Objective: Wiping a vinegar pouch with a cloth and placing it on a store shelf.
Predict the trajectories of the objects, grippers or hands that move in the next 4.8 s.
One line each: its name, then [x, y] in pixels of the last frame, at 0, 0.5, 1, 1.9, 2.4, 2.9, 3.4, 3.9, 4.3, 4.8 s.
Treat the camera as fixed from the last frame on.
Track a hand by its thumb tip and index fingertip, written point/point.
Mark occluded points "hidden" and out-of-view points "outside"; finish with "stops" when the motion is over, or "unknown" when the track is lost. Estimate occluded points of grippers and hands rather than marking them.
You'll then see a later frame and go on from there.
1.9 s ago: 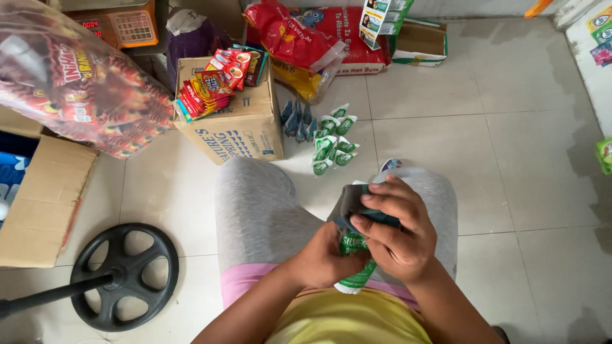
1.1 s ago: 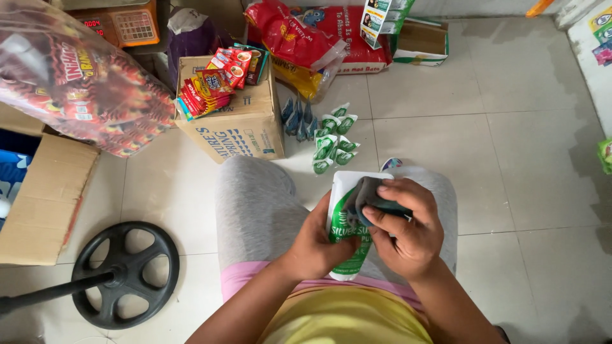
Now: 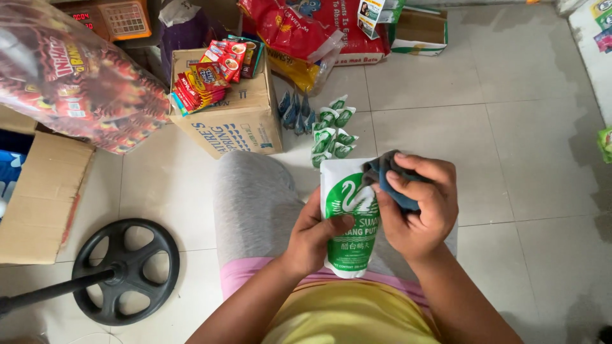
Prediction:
green and white vinegar pouch: [350, 218] [349, 161] [488, 26] outside outside hidden hidden hidden hidden hidden
grey and blue cloth: [392, 178] [401, 213] [514, 100] outside outside outside hidden hidden outside outside
left hand: [346, 223]/[350, 184] [329, 167]/[329, 142] [424, 71]/[428, 64] outside outside outside unknown
right hand: [374, 187]/[389, 181] [396, 225]/[406, 206] [531, 94]/[517, 75] outside outside outside unknown

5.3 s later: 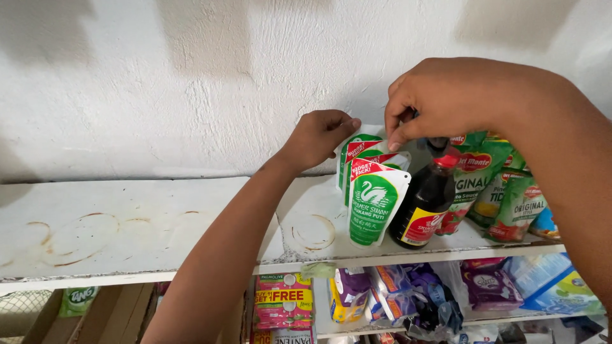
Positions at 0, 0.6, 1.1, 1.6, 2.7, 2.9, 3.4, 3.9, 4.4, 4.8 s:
green and white vinegar pouch: [361, 137] [376, 138] stops
grey and blue cloth: [437, 144] [455, 157] [471, 167] [502, 175] [511, 187] [526, 181] [474, 165] [458, 177] stops
vinegar pouch with red budget pack corner: [374, 204] [384, 206] [394, 212] stops
vinegar pouch with red budget pack corner: [384, 159] [360, 187] [366, 182] [372, 175] [370, 179] stops
dark sauce bottle with red cap: [425, 202] [425, 202] [425, 202] [425, 202] [437, 200] [435, 208] stops
left hand: [360, 125]/[355, 134] [362, 173]/[365, 161] [367, 159]/[373, 148] [376, 153]/[374, 147] [369, 167]/[367, 157] [368, 163]/[368, 152] [354, 152]/[355, 142] [354, 154]/[355, 142] [357, 165]/[362, 156] [362, 168]/[361, 160]
right hand: [390, 152]/[392, 144] [409, 174]/[421, 167] [420, 172]/[418, 149] [449, 170]/[442, 146] [468, 179]/[449, 151] [471, 184]/[451, 137] [436, 142]/[432, 134] [420, 164]/[418, 150] [416, 181]/[413, 172] [423, 170]/[422, 165]

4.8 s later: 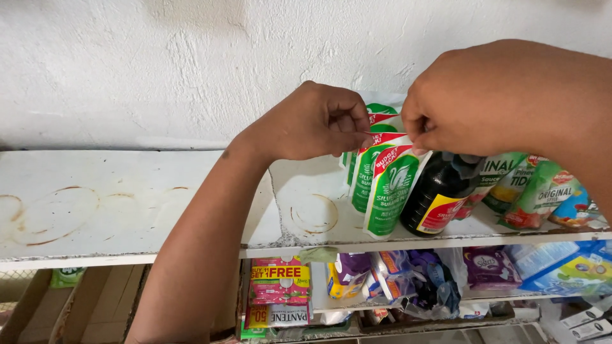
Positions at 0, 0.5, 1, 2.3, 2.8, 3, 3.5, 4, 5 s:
grey and blue cloth: [467, 161] [459, 165] [516, 147] outside outside outside outside outside outside
left hand: [361, 144]/[360, 135] [364, 141]/[358, 136] [350, 61]/[340, 87] outside outside outside outside outside outside
right hand: [428, 147]/[427, 142] [421, 150]/[422, 146] [438, 128]/[455, 115] outside outside outside outside outside outside

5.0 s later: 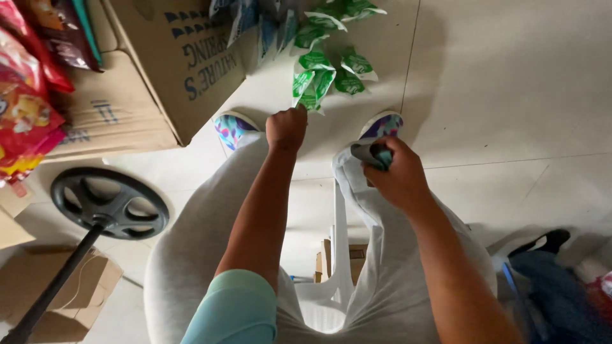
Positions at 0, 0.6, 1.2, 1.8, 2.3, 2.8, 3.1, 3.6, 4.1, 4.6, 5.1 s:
green and white vinegar pouch: [305, 90] [352, 149] [355, 230] [358, 220] [382, 211] [378, 236] [375, 210] [381, 242] [384, 259] [386, 231] [378, 235]
grey and blue cloth: [373, 155] [403, 122] [392, 251] [400, 262] [384, 289] [424, 267] [377, 281] [443, 274] [465, 276] [378, 296] [390, 281]
left hand: [304, 119]/[297, 119] [342, 157]/[339, 153] [348, 202]/[345, 204] [348, 218]/[366, 219] [361, 217]/[391, 218] [374, 238]/[399, 228] [355, 208]/[383, 214] [370, 234]/[396, 239] [381, 256]/[399, 264] [368, 233]/[399, 229] [370, 232]/[396, 222]
right hand: [366, 168]/[373, 149] [392, 138]/[404, 117] [411, 252]/[377, 233] [387, 270]/[387, 238] [373, 287]/[404, 280] [402, 261]/[420, 253] [372, 279]/[388, 264] [431, 267]/[450, 268] [441, 260]/[467, 267] [365, 298]/[375, 280] [384, 278]/[390, 268]

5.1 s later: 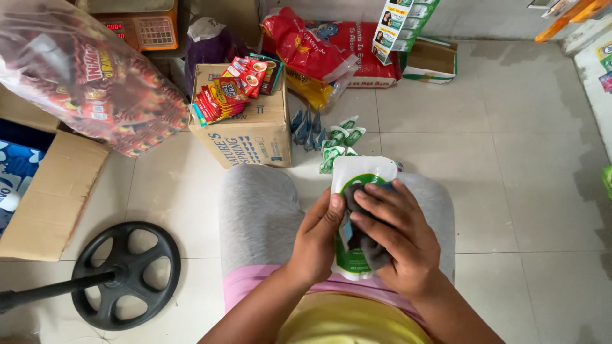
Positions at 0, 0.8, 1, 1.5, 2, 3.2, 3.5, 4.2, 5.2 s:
green and white vinegar pouch: [358, 212] [359, 243] [362, 279] [360, 285] [356, 277] [358, 281] [364, 243] [357, 280] [349, 233]
grey and blue cloth: [366, 225] [385, 219] [357, 242] [356, 247] [356, 236] [352, 242] [392, 209] [357, 242] [405, 206]
left hand: [335, 197]/[357, 181] [364, 254]/[373, 208] [372, 261]/[379, 218] [371, 268]/[378, 219] [356, 251]/[368, 221] [366, 267]/[380, 237] [363, 260]/[379, 222] [364, 262]/[373, 217] [341, 245]/[363, 201]
right hand: [362, 227]/[359, 211] [374, 225]/[372, 203] [349, 252]/[343, 227] [353, 249]/[344, 229] [343, 249]/[341, 219] [350, 251]/[338, 220] [398, 207]/[384, 183] [349, 253]/[350, 220] [407, 212]/[395, 187]

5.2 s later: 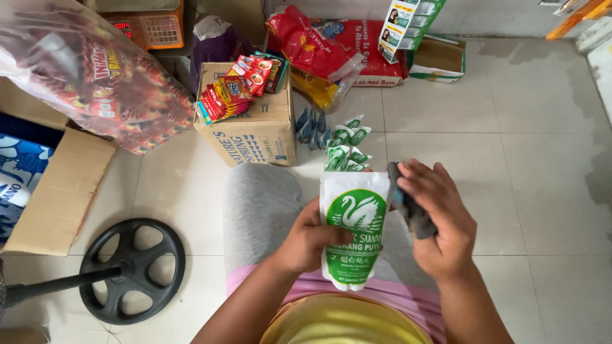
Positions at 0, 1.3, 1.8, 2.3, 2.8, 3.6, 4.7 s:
green and white vinegar pouch: [353, 229] [383, 215] [399, 195] [395, 188] [372, 212] [402, 194] [398, 192]
grey and blue cloth: [409, 203] [463, 182] [382, 255] [378, 242] [411, 204] [358, 259] [356, 254]
left hand: [345, 242]/[367, 198] [371, 273]/[370, 186] [367, 253]/[372, 187] [375, 254]/[376, 186] [359, 250]/[365, 189] [374, 250]/[379, 187] [373, 256]/[378, 185]
right hand: [411, 208]/[399, 183] [428, 180]/[451, 165] [366, 255]/[361, 223] [362, 237]/[363, 217] [400, 195]/[402, 185] [340, 265]/[343, 238] [346, 254]/[347, 234]

